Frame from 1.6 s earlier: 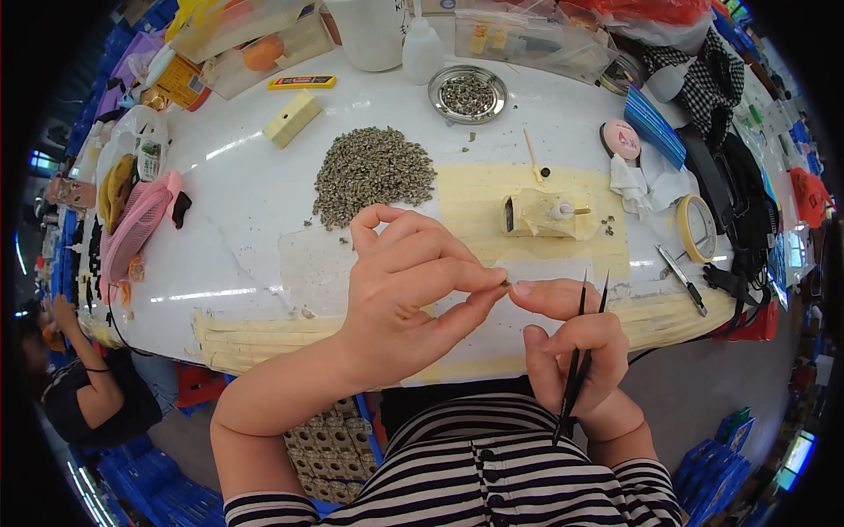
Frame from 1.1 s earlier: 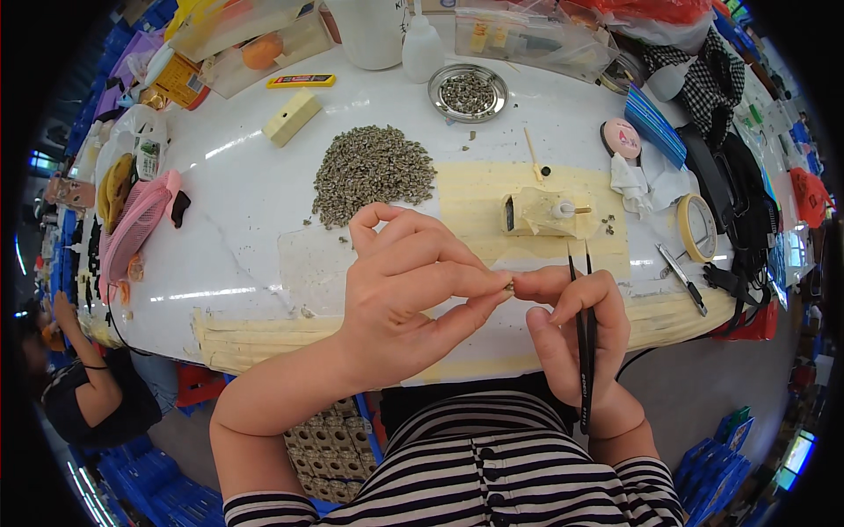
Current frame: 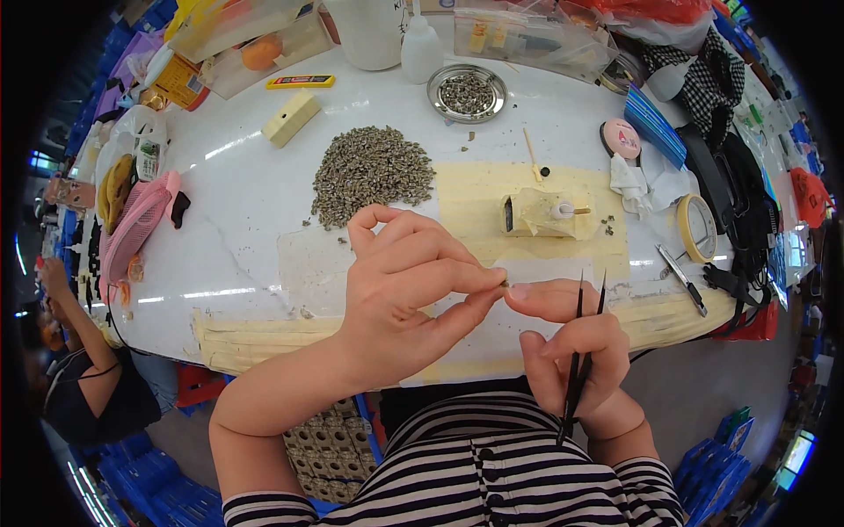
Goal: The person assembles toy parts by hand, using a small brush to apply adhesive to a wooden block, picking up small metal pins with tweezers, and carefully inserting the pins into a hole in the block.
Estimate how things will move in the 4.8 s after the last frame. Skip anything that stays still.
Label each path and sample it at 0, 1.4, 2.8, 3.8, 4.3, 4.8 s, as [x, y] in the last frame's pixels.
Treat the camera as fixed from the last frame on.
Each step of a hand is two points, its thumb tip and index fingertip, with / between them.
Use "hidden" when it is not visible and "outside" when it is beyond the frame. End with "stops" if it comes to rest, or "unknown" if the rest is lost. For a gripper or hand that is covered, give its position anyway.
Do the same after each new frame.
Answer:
black tweezers: [578, 372] [575, 345] [587, 350] [571, 360] [577, 367] [589, 356]
right hand: [524, 332]/[550, 336] [518, 322]/[541, 314] [524, 330]/[552, 328] [523, 319]/[544, 321] [525, 328]/[548, 334] [531, 324]/[558, 327]

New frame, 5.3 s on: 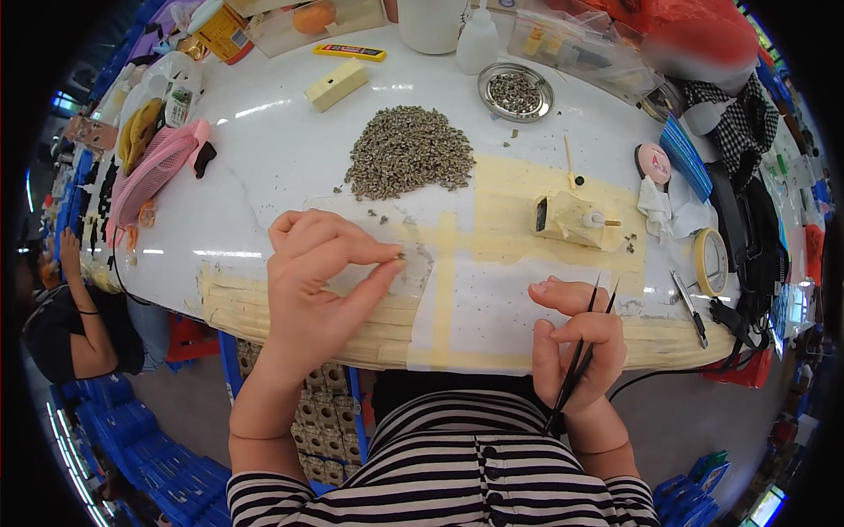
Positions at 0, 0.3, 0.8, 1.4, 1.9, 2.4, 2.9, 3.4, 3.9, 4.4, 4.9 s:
black tweezers: [579, 361] [576, 361] [576, 362] [576, 375] [659, 335] [638, 294] [614, 326] [607, 327] [605, 327] [654, 309] [606, 348]
small metal part: [401, 256] [379, 255] [504, 296] [508, 293] [537, 283] [525, 281] [514, 280] [516, 284] [517, 285] [512, 285] [516, 295]
thin wooden glue applicator stick: [611, 223] [611, 223] [611, 223] [611, 223] [611, 223] [613, 221] [559, 283] [553, 283] [552, 283] [622, 226] [611, 219]
left hand: [390, 267]/[391, 257] [371, 268]/[368, 258] [487, 310]/[494, 294] [487, 304]/[498, 290] [517, 291]/[525, 282] unknown
right hand: [534, 321]/[554, 326] [534, 322]/[555, 327] [522, 336]/[545, 331] [530, 335]/[550, 340] [635, 268]/[646, 250] [613, 228]/[627, 217] [583, 280]/[578, 268] [578, 281]/[572, 271] [585, 284]/[575, 271] [641, 223]/[648, 224] [547, 308]/[573, 297]

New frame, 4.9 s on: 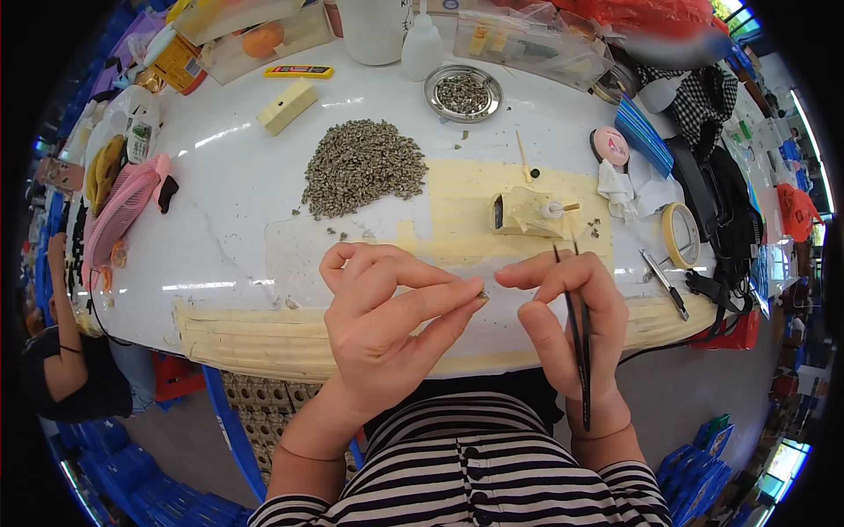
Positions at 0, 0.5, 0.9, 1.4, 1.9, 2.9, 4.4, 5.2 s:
black tweezers: [580, 336] [554, 353] [552, 347] [548, 365] [560, 343] [553, 370] stops
small metal part: [481, 295] [485, 286] [488, 292] [486, 290] [495, 306] [488, 296] stops
left hand: [462, 305]/[470, 288] [463, 297]/[476, 283] [463, 305]/[479, 289] [465, 301]/[476, 286] [470, 311]/[485, 298] [465, 308]/[479, 293] stops
right hand: [514, 304]/[539, 291] [492, 300]/[525, 306] [488, 310]/[517, 306] [484, 318]/[519, 327] [490, 320]/[523, 309] [484, 333]/[523, 336] [482, 331]/[524, 338] [484, 337]/[524, 342]

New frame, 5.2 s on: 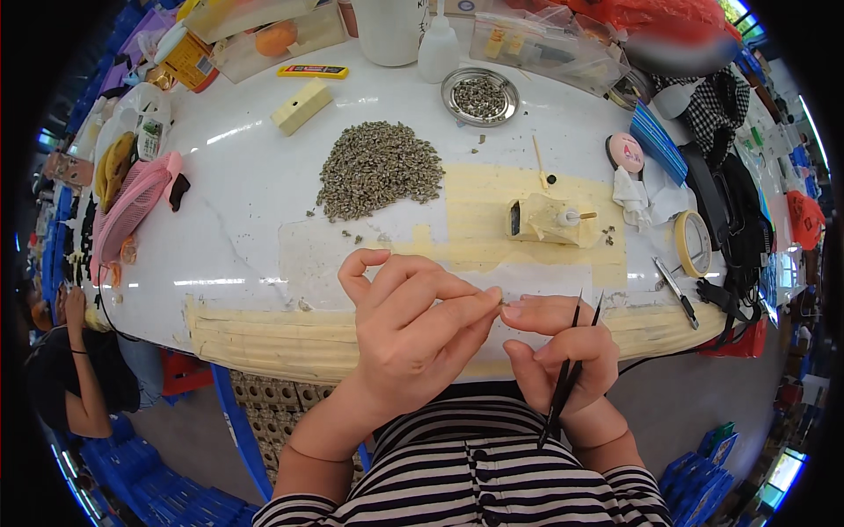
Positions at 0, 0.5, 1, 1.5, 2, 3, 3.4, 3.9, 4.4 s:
black tweezers: [567, 374] [574, 351] [564, 362] [555, 384] [572, 361] [572, 357] [580, 355] [562, 372] [574, 356]
small metal part: [501, 303] [511, 310] [508, 312] [505, 308] [513, 317] [513, 316] [510, 314] [506, 311] [516, 314]
left hand: [482, 312]/[493, 302] [483, 319]/[503, 306] [482, 320]/[502, 308] [481, 316]/[496, 302] [486, 324]/[508, 311] [483, 323]/[508, 310] [489, 333]/[513, 318] [482, 317]/[501, 307] [488, 326]/[511, 312]
right hand: [497, 343]/[538, 349] [507, 320]/[546, 318] [500, 326]/[535, 327] [493, 342]/[534, 354] [503, 325]/[540, 324] [502, 327]/[539, 325] [506, 335]/[550, 327] [498, 332]/[540, 341] [503, 327]/[541, 320]

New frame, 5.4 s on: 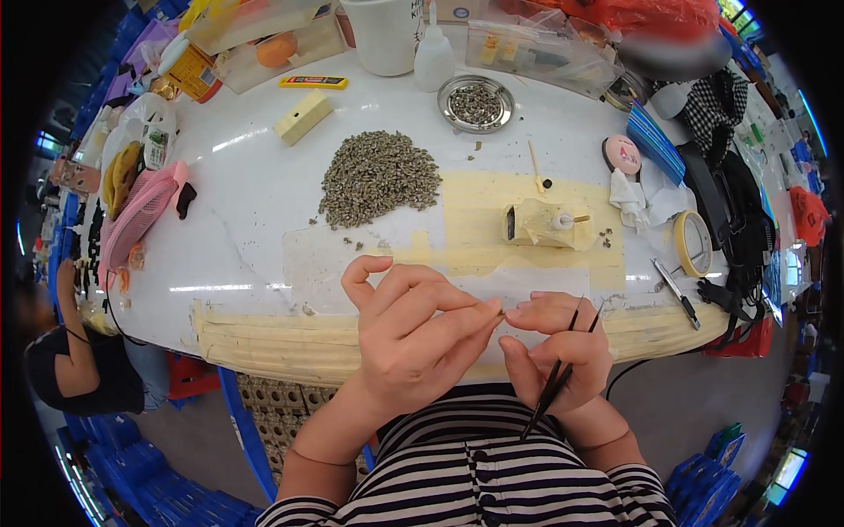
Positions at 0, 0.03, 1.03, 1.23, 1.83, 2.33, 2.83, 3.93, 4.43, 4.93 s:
small metal part: [502, 312] [502, 313] [497, 306] [497, 306] [501, 310] [512, 325] [509, 314] [511, 323] [507, 313] [354, 299]
left hand: [477, 324]/[500, 311] [477, 325]/[500, 311] [478, 313]/[488, 306] [479, 314]/[487, 304] [480, 318]/[492, 305] [488, 338]/[505, 318] [487, 328]/[500, 313] [485, 331]/[507, 318] [483, 321]/[496, 312] [356, 307]/[351, 301]

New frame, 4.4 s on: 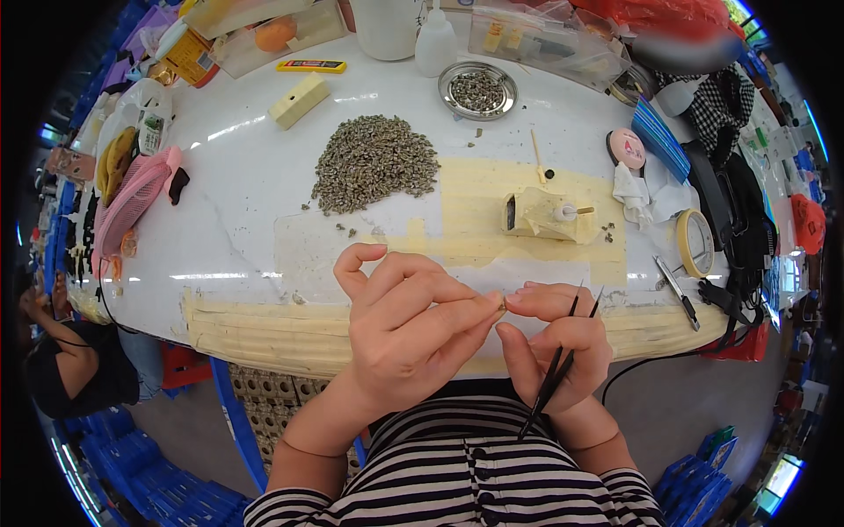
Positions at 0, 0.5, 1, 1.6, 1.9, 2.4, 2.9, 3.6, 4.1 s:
black tweezers: [557, 369] [562, 372] [558, 365] [559, 365] [552, 369] [526, 372] [545, 362] [543, 364] [535, 381]
small metal part: [504, 306] [345, 287] [314, 272] [282, 255] [267, 247] stops
small metal part: [305, 206] [305, 206] [305, 206] [304, 202] [348, 233] [455, 306] [467, 318] [471, 320] [458, 311]
left hand: [478, 314]/[492, 305] [347, 297]/[342, 290] [267, 247]/[262, 238] [302, 212]/[300, 207] [399, 297]/[401, 284] [438, 326]/[443, 297] [453, 332]/[460, 310] [451, 326]/[459, 309] [449, 316]/[453, 301]
right hand: [492, 327]/[532, 334] [503, 333]/[540, 337] [504, 323]/[537, 330] [505, 325]/[537, 331] [493, 327]/[529, 332] [462, 318]/[496, 339] [475, 322]/[508, 325] [480, 322]/[507, 331] [476, 332]/[505, 351]

